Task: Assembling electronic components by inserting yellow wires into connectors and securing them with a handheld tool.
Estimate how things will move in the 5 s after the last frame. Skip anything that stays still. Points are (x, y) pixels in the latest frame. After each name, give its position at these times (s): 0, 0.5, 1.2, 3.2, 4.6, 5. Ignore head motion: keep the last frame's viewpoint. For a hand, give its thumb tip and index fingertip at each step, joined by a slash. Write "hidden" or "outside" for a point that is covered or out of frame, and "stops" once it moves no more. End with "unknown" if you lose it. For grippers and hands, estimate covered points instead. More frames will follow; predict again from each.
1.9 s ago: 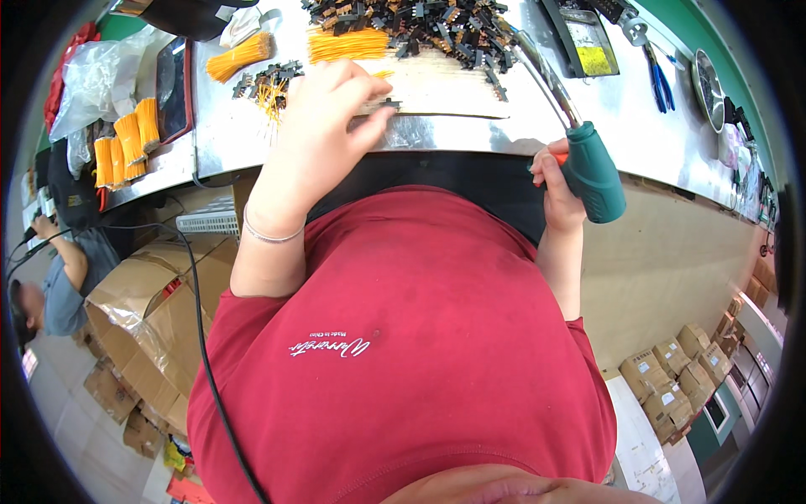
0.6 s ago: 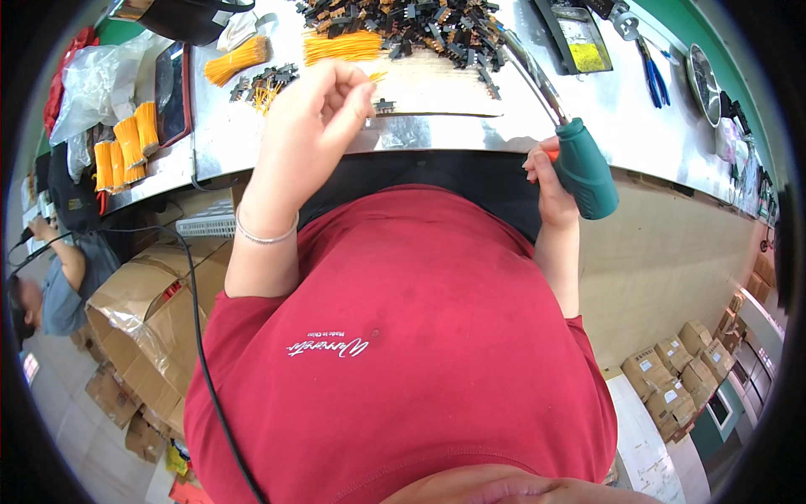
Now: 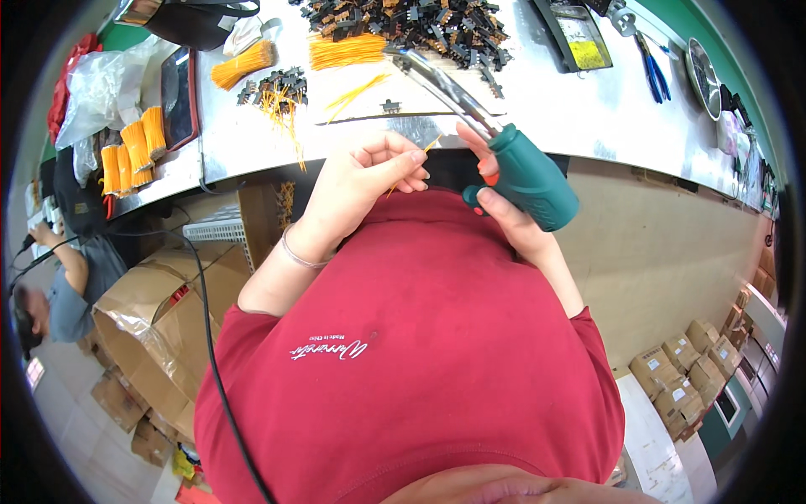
green soldering gun: (514, 154) (478, 160) (502, 166) (500, 195) (497, 195) (536, 177)
thin yellow wire: (413, 164) (416, 157) hidden (379, 146) (379, 153) (379, 155)
left hand: (414, 156)/(420, 160) (412, 158)/(417, 166) (380, 133)/(379, 142) (375, 123)/(375, 136) stops
right hand: (477, 192)/(479, 147) (453, 199)/(456, 149) (472, 189)/(474, 162) (474, 207)/(479, 196) (480, 198)/(481, 195) (503, 190)/(504, 183)

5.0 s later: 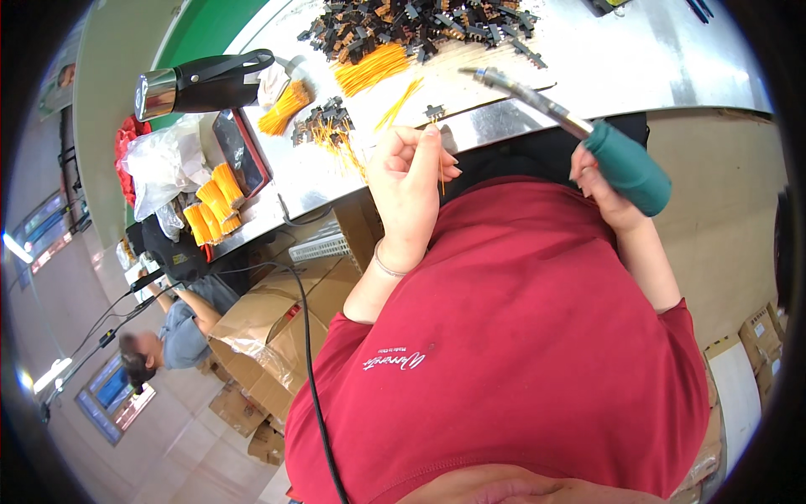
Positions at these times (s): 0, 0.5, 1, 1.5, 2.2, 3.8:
green soldering gun: (609, 146) (639, 60) (642, 59) (644, 60) stops
small black connector: (435, 112) (370, 124) hidden hidden hidden hidden
small black connector: (538, 60) (538, 60) (538, 60) (497, 79) (439, 110) (436, 110)
left hand: (431, 129)/(433, 145) (371, 144)/(375, 154) (429, 107)/(418, 85) (508, 97)/(511, 83) (445, 115)/(439, 104) (394, 86)/(386, 82)
right hand: (579, 167)/(578, 160) (617, 93)/(610, 81) (619, 95)/(611, 75) stops

